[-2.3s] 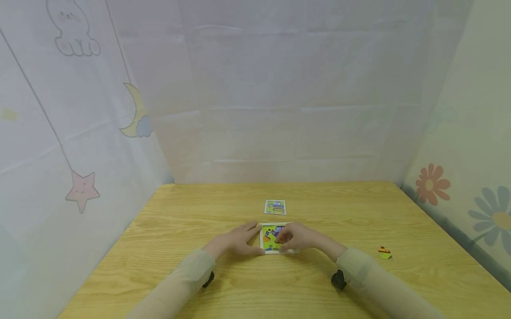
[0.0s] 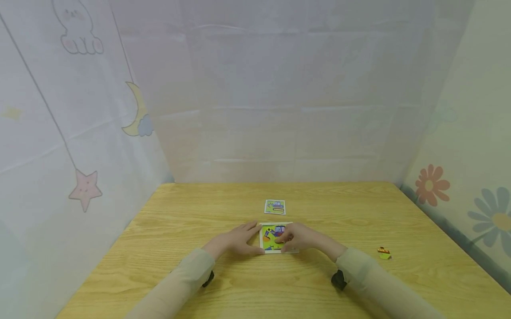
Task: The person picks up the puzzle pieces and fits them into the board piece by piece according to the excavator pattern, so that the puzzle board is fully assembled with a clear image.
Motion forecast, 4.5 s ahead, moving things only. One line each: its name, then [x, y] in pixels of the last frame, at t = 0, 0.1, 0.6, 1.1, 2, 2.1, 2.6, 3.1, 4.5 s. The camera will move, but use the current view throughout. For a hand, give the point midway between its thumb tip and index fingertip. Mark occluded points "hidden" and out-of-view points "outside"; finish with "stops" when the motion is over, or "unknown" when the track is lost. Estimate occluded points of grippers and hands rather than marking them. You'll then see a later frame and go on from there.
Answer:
right hand: [272, 247] [272, 247] [275, 246] [277, 246] [292, 234] [296, 233] [317, 231] [339, 232] [377, 249]

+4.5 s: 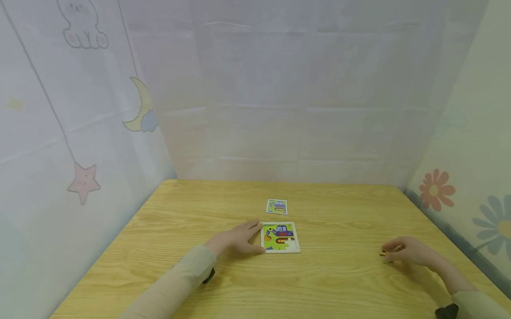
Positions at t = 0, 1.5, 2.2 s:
green puzzle piece with red and yellow track pattern: [386, 257] [372, 244] [348, 234]
right hand: [378, 253] [365, 241] [343, 231]

